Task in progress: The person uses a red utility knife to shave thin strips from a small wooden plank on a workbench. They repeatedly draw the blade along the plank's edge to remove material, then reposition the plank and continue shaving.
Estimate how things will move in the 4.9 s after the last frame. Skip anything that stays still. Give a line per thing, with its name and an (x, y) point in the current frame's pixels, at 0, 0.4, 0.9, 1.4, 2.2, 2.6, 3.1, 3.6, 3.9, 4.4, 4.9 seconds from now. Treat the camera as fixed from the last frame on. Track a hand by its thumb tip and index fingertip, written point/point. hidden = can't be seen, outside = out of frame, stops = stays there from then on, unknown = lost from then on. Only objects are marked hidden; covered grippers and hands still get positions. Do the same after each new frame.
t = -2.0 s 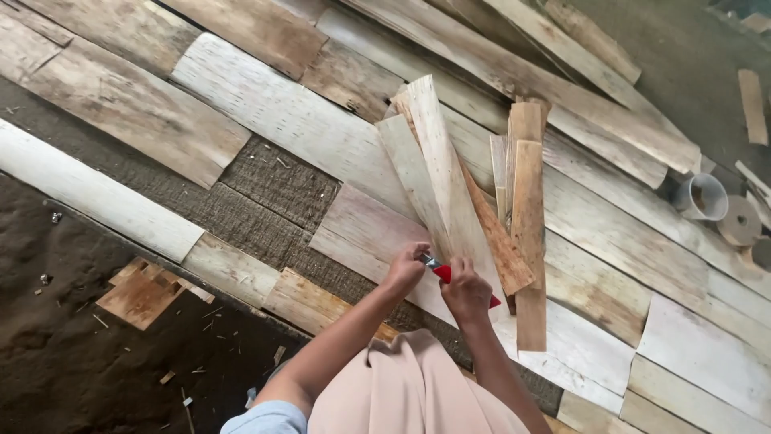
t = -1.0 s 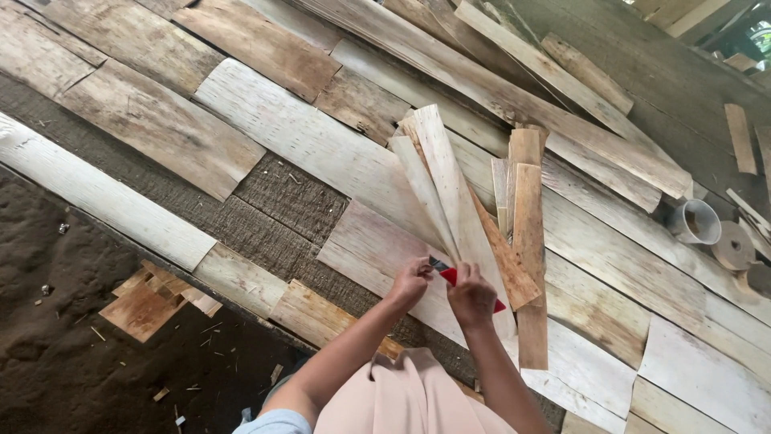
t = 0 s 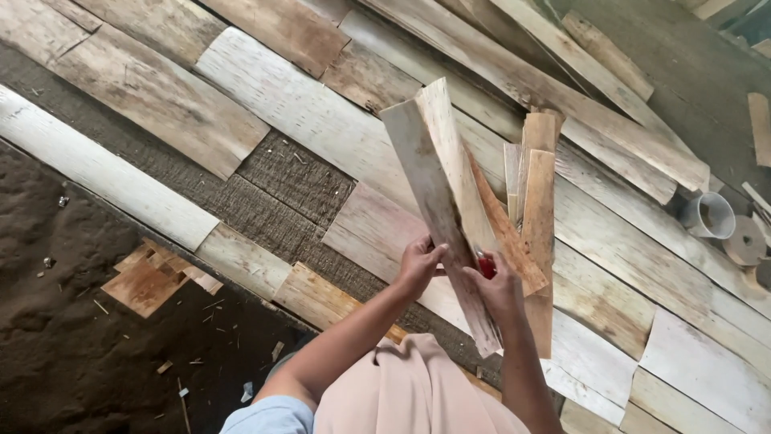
red utility knife: (485, 263) (486, 263) (478, 264) (425, 270) (415, 268) (445, 265) (455, 273) (465, 277) (491, 273) (538, 301) (597, 322)
pale grey-streaked veneer plank: (440, 223) (437, 237) (429, 235) (439, 226) (439, 226) (439, 226) (439, 226) (439, 226) (440, 230) (477, 239) (477, 239)
long brown veneer plank: (538, 247) (538, 247) (538, 247) (538, 247) (538, 247) (538, 247) (538, 247) (538, 247) (538, 247) (534, 237) (610, 201)
tan veneer piece: (540, 130) (540, 130) (540, 130) (540, 130) (540, 130) (540, 130) (540, 130) (540, 130) (540, 130) (540, 130) (568, 185)
left hand: (451, 247)/(450, 241) (437, 251)/(438, 241) (420, 253)/(416, 245) (373, 238)/(376, 207) (381, 241)/(381, 206) (381, 243)/(383, 216) (382, 275)/(384, 236) (381, 271)/(385, 236) (379, 274)/(386, 238) (384, 281)/(393, 246) (491, 317)/(509, 305)
right hand: (459, 274)/(477, 258) (454, 272)/(465, 270) (450, 273)/(457, 271) (412, 277)/(424, 252) (405, 277)/(423, 243) (435, 272)/(445, 258) (442, 280)/(457, 262) (449, 278)/(471, 265) (481, 275)/(500, 259) (516, 309)/(551, 292) (579, 326)/(621, 315)

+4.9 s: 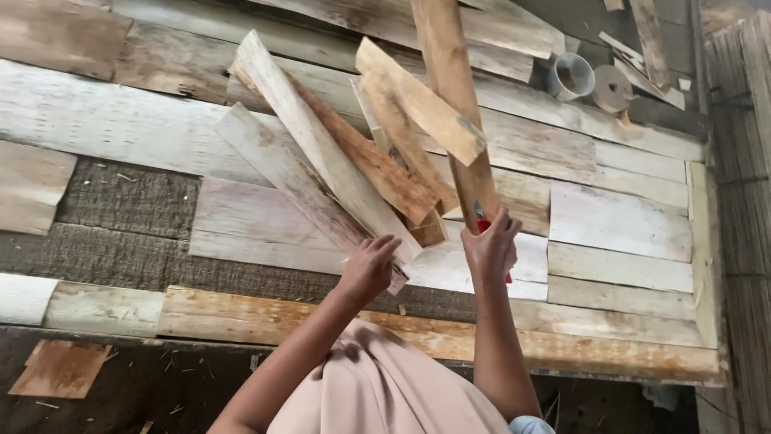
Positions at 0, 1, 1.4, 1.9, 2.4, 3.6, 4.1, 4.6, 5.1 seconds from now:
red utility knife: (483, 224) (395, 255) (451, 212) (411, 257) (365, 267) (458, 256) (461, 232) (506, 194) (439, 223)
long cream speckled veneer strip: (325, 147) (325, 147) (325, 147) (325, 147) (325, 147) (325, 147) (325, 147) (325, 147) (350, 150)
long brown veneer plank: (455, 102) (267, 235) (279, 207) (323, 186) (313, 166) (320, 155) stops
short brown veneer plank: (406, 142) (406, 142) (381, 175) (284, 190) (230, 250) (279, 224) (286, 234) stops
tan veneer piece: (420, 101) (403, 117) stops
left hand: (392, 260)/(403, 242) (301, 262)/(302, 269) (321, 244)/(321, 242) (342, 203)/(332, 204) (260, 253)/(253, 250) (365, 267)/(362, 262) (385, 274)/(380, 274) (397, 237)/(388, 229) (382, 219)/(354, 219)
right hand: (468, 235)/(501, 209) (386, 262)/(393, 248) (426, 220)/(443, 208) (405, 241)/(407, 240) (374, 277)/(358, 256) (444, 254)/(449, 256) (441, 235)/(449, 233) (485, 193)/(490, 191) (423, 240)/(432, 222)

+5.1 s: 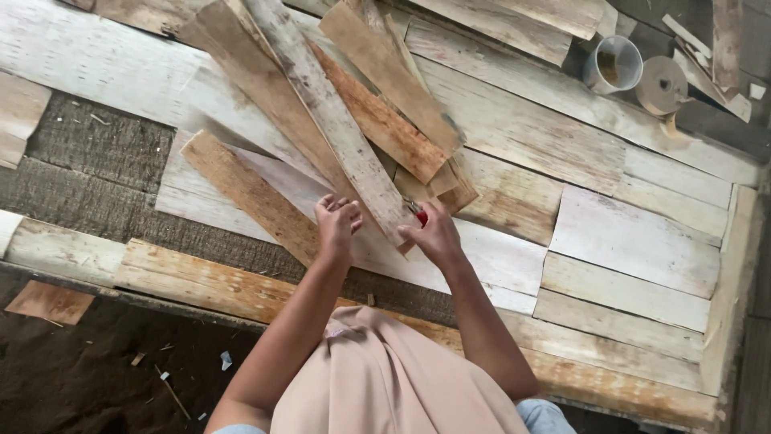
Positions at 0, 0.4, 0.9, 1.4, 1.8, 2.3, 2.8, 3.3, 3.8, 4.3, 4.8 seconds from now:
red utility knife: (420, 216) (457, 176) (419, 205) (479, 167) (451, 169) (391, 216) (381, 234) (405, 207) (430, 193) (407, 239) (421, 274)
pale grey-streaked veneer plank: (259, 127) (259, 127) (259, 127) (259, 127) (259, 127) (259, 127) (259, 127) (259, 127) (326, 110) (289, 155) (329, 248)
long cream speckled veneer strip: (334, 121) (412, 124) stops
long brown veneer plank: (283, 115) (283, 115) (283, 115) (283, 115) (335, 76) (348, 109) stops
orange-brown veneer strip: (376, 118) (376, 118) (341, 96) (378, 113) hidden hidden hidden hidden hidden hidden hidden
short brown veneer plank: (255, 199) (255, 199) (255, 199) (255, 199) (255, 199) (261, 202) (264, 202) (263, 203) (253, 181) (300, 184) (300, 184)
small pale yellow veneer strip: hidden hidden hidden (355, 185) (355, 185) (348, 176) (347, 179) (388, 213) stops
left hand: (358, 202)/(332, 197) (364, 199)/(347, 194) (358, 193)/(333, 190) (372, 176)/(358, 168) (329, 187)/(331, 172) (290, 214)/(232, 198) (285, 212)/(243, 203) (279, 206)/(245, 206) (267, 180)/(238, 180) (317, 194)/(317, 188) (353, 269)/(350, 271)
right hand: (398, 232)/(415, 213) (428, 186)/(471, 162) (417, 212)/(419, 200) (470, 172)/(478, 165) (439, 171)/(457, 161) (382, 226)/(397, 198) (372, 243)/(385, 215) (401, 213)/(416, 186) (418, 200)/(428, 190) (388, 248)/(391, 234) (406, 286)/(405, 264)

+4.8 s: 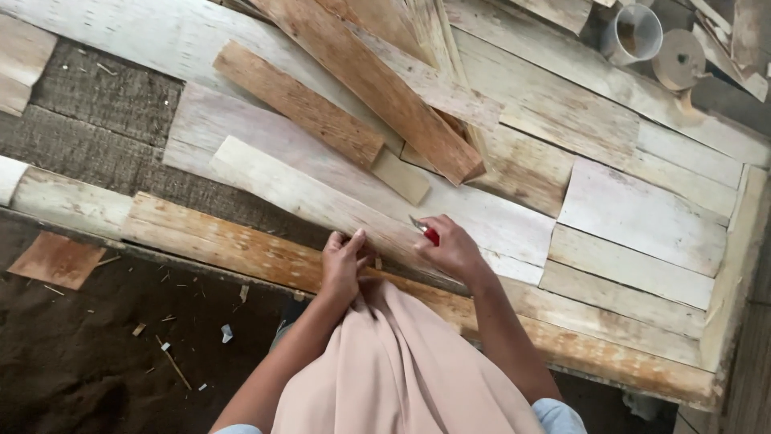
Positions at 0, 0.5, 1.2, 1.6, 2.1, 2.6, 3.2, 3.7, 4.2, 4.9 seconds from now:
red utility knife: (431, 235) (426, 271) (414, 271) (470, 294) (451, 307) (463, 300) (484, 290) (484, 288) (489, 287) (440, 294)
pale grey-streaked veneer plank: (337, 211) (353, 238) (340, 240) (345, 240) (347, 249) stops
left hand: (362, 232)/(358, 234) (385, 262)/(381, 263) (366, 273)/(370, 245) (370, 271)/(373, 236) (374, 273)/(378, 242) (375, 273)/(378, 242) (374, 272)/(378, 242) (372, 271)/(378, 242) (356, 255)/(363, 232) (342, 260)/(347, 241)
right hand: (417, 246)/(416, 225) (424, 288)/(425, 252) (413, 291)/(410, 257) (462, 302)/(466, 289) (447, 316)/(453, 289) (457, 304)/(465, 287) (469, 288)/(466, 298) (469, 286)/(471, 290) (470, 290)/(477, 291) (441, 305)/(447, 278)

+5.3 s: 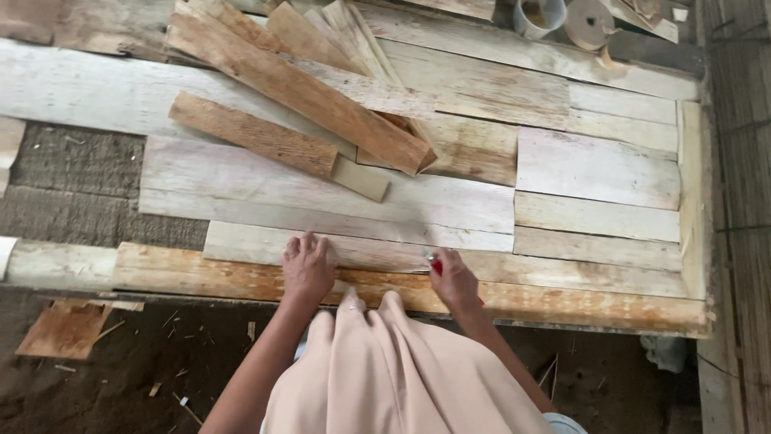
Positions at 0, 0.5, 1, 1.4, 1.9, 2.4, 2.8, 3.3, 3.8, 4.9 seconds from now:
red utility knife: (436, 265) (395, 256) (339, 230) (302, 246) (302, 243) (366, 173) (361, 167) (357, 195) (309, 247) (323, 243)
pale grey-streaked veneer plank: (331, 251) (326, 253) (317, 253) (374, 266) stops
small pale yellow veneer strip: (360, 178) (360, 178) (360, 178) (360, 178) (360, 178) (352, 179) (308, 128) (296, 172) (255, 245) (265, 244)
left hand: (332, 266)/(324, 246) (326, 267)/(326, 245) (321, 265)/(321, 251) (248, 272)/(221, 245) (237, 264)/(211, 249) (236, 260)/(214, 242) (316, 223)/(303, 194) (239, 239)/(239, 222) (212, 264)/(209, 254) (233, 247)/(209, 244)
right hand: (432, 272)/(431, 257) (403, 276)/(390, 252) (339, 243)/(334, 221) (307, 270)/(295, 241) (301, 264)/(290, 237) (359, 195)/(368, 164) (364, 178)/(373, 158) (348, 217)/(356, 190) (313, 268)/(307, 236) (328, 265)/(316, 237)

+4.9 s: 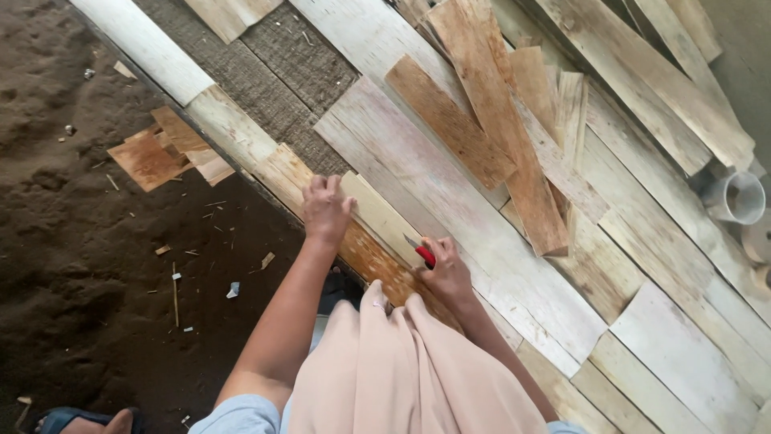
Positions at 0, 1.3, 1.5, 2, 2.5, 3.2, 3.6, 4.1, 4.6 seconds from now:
red utility knife: (425, 253) (440, 254) (439, 254) (437, 253) (394, 208) (341, 203) (350, 200) (355, 207) hidden
small pale yellow veneer strip: (383, 221) (390, 225) (390, 225) (381, 221) (364, 207) (363, 188) (352, 191) (355, 191) (385, 203)
left hand: (352, 203)/(338, 187) (395, 242)/(382, 214) (403, 247)/(402, 239) (416, 260)/(403, 231) (432, 245)/(408, 218) (397, 231)/(415, 217) (423, 235)/(420, 217) (415, 274)/(411, 263) (372, 171)/(366, 178)
right hand: (417, 274)/(423, 244) (433, 275)/(433, 249) (434, 272)/(433, 250) (433, 273)/(433, 251) (388, 224)/(395, 216) (349, 223)/(356, 217) (357, 216)/(366, 212) (361, 222)/(371, 217) (369, 228)/(373, 229)

